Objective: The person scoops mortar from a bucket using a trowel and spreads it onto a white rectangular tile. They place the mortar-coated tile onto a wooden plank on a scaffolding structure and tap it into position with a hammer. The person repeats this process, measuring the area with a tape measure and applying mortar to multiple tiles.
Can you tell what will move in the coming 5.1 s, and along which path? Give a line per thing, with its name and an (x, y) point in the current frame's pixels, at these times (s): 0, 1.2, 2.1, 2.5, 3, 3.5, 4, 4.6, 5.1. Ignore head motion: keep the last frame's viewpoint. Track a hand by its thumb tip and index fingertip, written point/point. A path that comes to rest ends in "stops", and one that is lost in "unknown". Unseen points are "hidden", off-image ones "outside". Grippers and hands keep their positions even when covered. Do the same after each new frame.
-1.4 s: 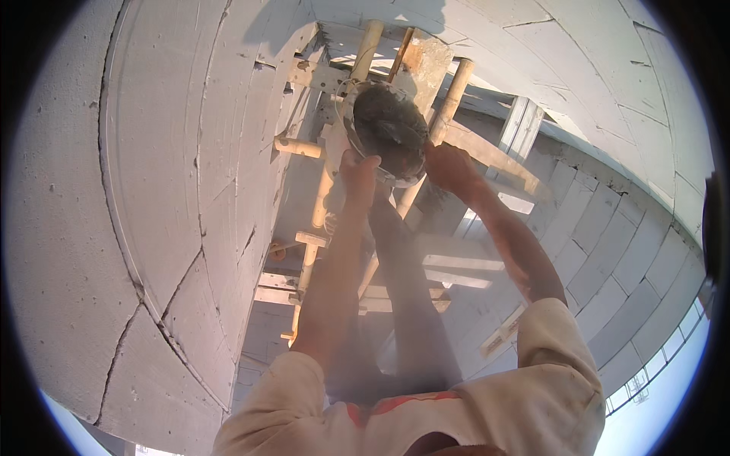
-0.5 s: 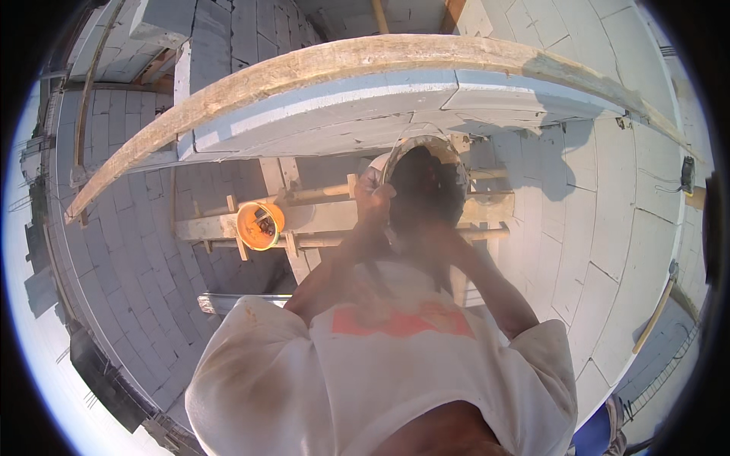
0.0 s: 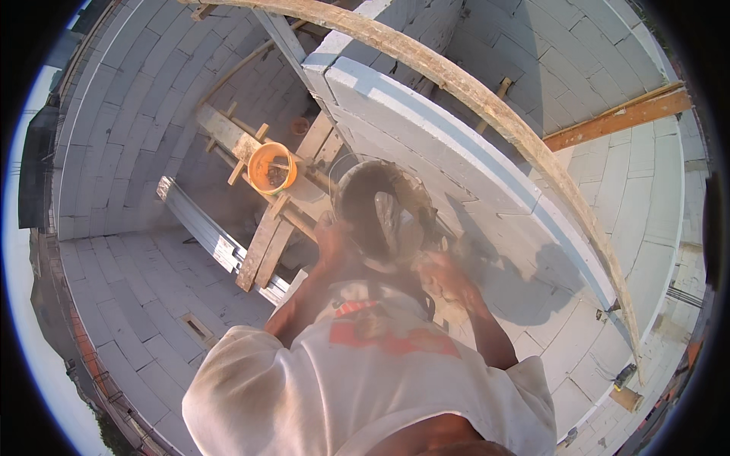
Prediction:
mortar-stained bucket: (382, 212) (277, 161) (269, 149) (262, 148) (286, 138) (285, 134) (265, 188) (268, 180) (279, 164)
wooden-handled trowel: (394, 226) (428, 117) (308, 151) (295, 124) (300, 181) (312, 134) (436, 165) (380, 112) (310, 157)
left hand: (348, 225)/(344, 218) (246, 176)/(244, 174) (239, 166)/(234, 161) (232, 155)/(224, 157) (259, 144)/(248, 148) (247, 156)/(242, 151) (235, 196)/(239, 200) (237, 196)/(240, 196) (247, 179)/(242, 175)
right hand: (420, 268)/(415, 264) (433, 157)/(440, 143) (332, 187)/(337, 169) (315, 147)/(316, 134) (315, 186)/(327, 197) (334, 170)/(326, 184) (424, 162)/(435, 165) (364, 145)/(374, 142) (333, 186)/(339, 175)

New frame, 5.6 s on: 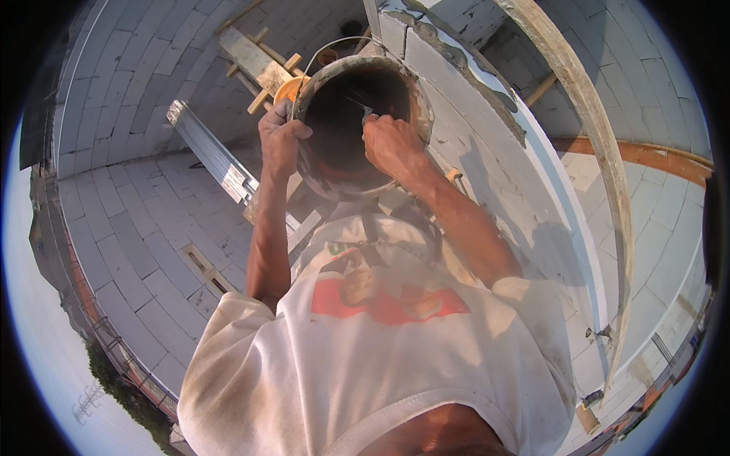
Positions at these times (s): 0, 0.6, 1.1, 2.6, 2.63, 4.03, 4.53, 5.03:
mortar-stained bucket: (360, 125) (371, 118) (356, 133) (388, 137) (389, 137) (383, 143) (383, 148) (391, 152)
wooden-handled trowel: (363, 107) (361, 155) (510, 140) (407, 138) (409, 136) (513, 177) (491, 158) (424, 180)
left hand: (306, 126)/(297, 123) (318, 128)/(312, 124) (312, 131)/(314, 126) (342, 134)/(336, 129) (342, 135)/(336, 131) (336, 141)/(338, 143) (343, 153)/(343, 146) (355, 157)/(358, 141)
right hand: (372, 136)/(377, 135) (401, 191)/(401, 196) (515, 199)/(529, 186) (428, 176)/(431, 167) (425, 175)/(428, 168) (494, 228)/(512, 222) (479, 209)/(493, 199) (432, 205)/(445, 189)

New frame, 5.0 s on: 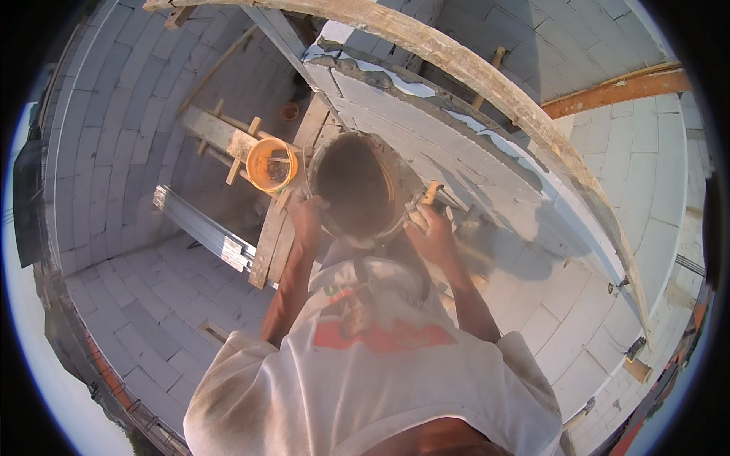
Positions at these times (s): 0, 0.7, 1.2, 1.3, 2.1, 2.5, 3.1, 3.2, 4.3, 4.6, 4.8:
mortar-stained bucket: (356, 188) (406, 214) (450, 265) (453, 271) (447, 279) stops
wooden-handled trowel: (401, 203) (404, 231) (406, 246) (409, 254) (439, 277) (439, 277) (439, 277) (439, 277) (439, 277) (439, 277) hidden
white rectangular block: hidden hidden (335, 303) (335, 303) (335, 303) (325, 298) (338, 298) (342, 295) (411, 295) (439, 261) (438, 243)
left hand: (323, 204)/(322, 188) (370, 200)/(375, 195) (441, 241)/(443, 237) (447, 246)/(449, 244) (443, 240)/(443, 242) (416, 195)/(417, 194) (389, 163)/(389, 159) (387, 168)/(387, 163) (404, 268)/(398, 286) (422, 271)/(420, 269) (425, 270)/(426, 260)
right hand: (406, 225)/(415, 206) (399, 250)/(401, 242) (422, 270)/(424, 274) (418, 280)/(420, 284) (329, 263)/(319, 263) (323, 268)/(310, 269) (336, 280)/(327, 277) (337, 280)/(329, 277) (328, 377)/(358, 379) (377, 338)/(432, 341) (406, 319)/(454, 306)

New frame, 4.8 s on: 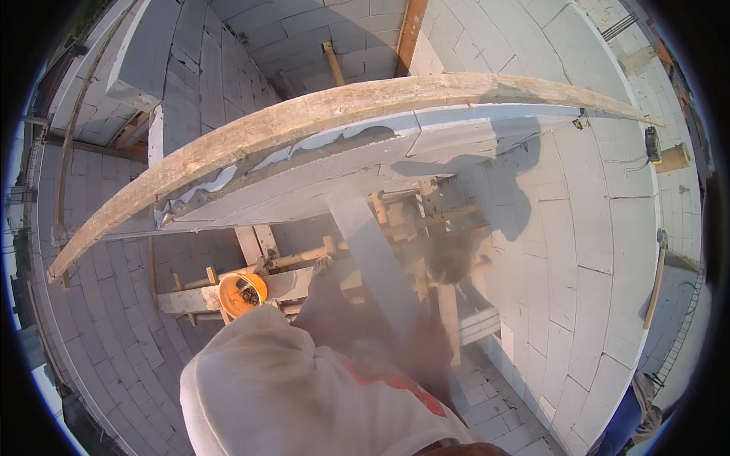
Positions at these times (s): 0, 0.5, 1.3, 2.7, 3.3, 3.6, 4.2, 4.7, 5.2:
white rectangular block: (374, 260) (326, 258) hidden (180, 197) (180, 193) (180, 195) (189, 185) (194, 185) (215, 160)
left hand: (383, 292)/(385, 279) (350, 290)/(370, 278) (101, 175)/(177, 118) (171, 230)/(220, 189) (168, 214)/(206, 186) (169, 207)/(208, 188) (179, 200)/(211, 197) (183, 202)/(207, 197) (282, 282)/(289, 278)
right hand: (398, 347)/(430, 302) (441, 334)/(415, 270) unknown

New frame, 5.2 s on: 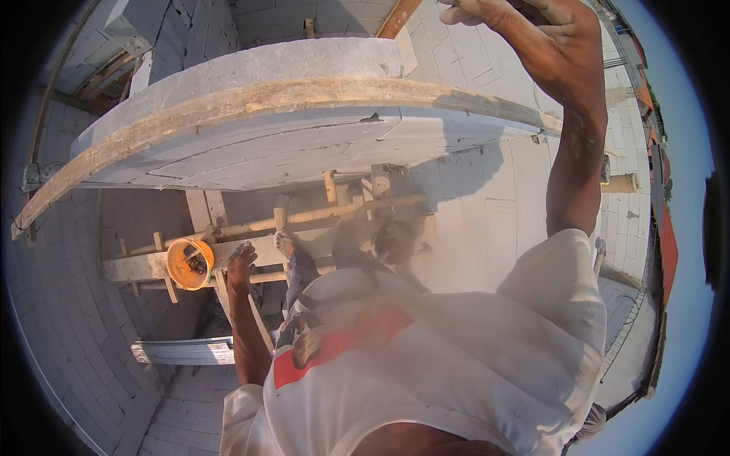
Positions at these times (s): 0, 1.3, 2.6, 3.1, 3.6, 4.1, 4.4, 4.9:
white rectangular block: (245, 103) (245, 103) (239, 105) (244, 105) (238, 103) (215, 116) (215, 117) (200, 116)
claw hammer: (599, 258) hidden outside (326, 3) outside (218, 15) (159, 6) (51, 109)
left hand: (243, 247)/(248, 244) (236, 160)/(201, 140) (228, 122)/(199, 63) (209, 122)/(194, 63) (221, 119)/(201, 67) (236, 119)/(204, 55) (235, 120)/(206, 51) (135, 156)/(114, 103)
right hand: (461, 31)/(460, 16) (586, 253)/(582, 258) (427, 16)/(426, 0) (402, 33)/(380, 11) (378, 27)/outside (350, 14)/outside outside (251, 2)/outside

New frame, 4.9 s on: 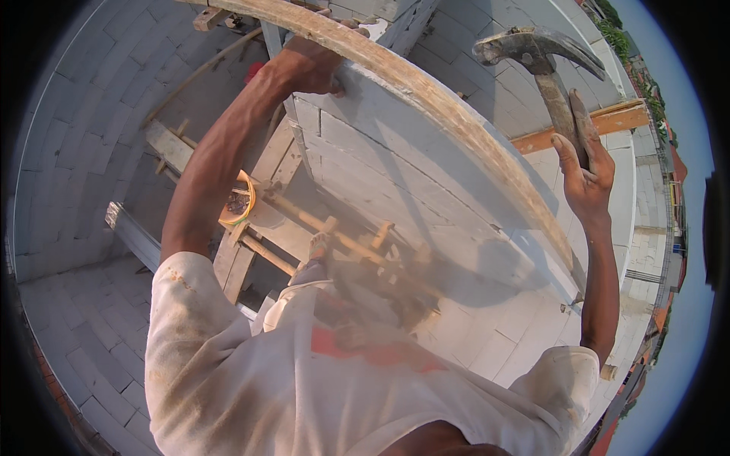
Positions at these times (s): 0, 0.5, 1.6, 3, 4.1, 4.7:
white rectangular block: (405, 120) (405, 118) (418, 124) (432, 138) stops
claw hammer: (552, 91) (451, 70) (462, 87) (547, 420) stops
left hand: (333, 88)/(367, 35) (334, 88)/(367, 38) (334, 88)/(363, 35) (394, 239)/(425, 212) (339, 280)/(336, 272) (373, 277)/(367, 268)
right hand: (559, 140)/(568, 112) (485, 103)/(477, 73) (499, 127)/(491, 92) (543, 412)/(542, 419) (577, 361)/(588, 365) (584, 352)/(601, 342)

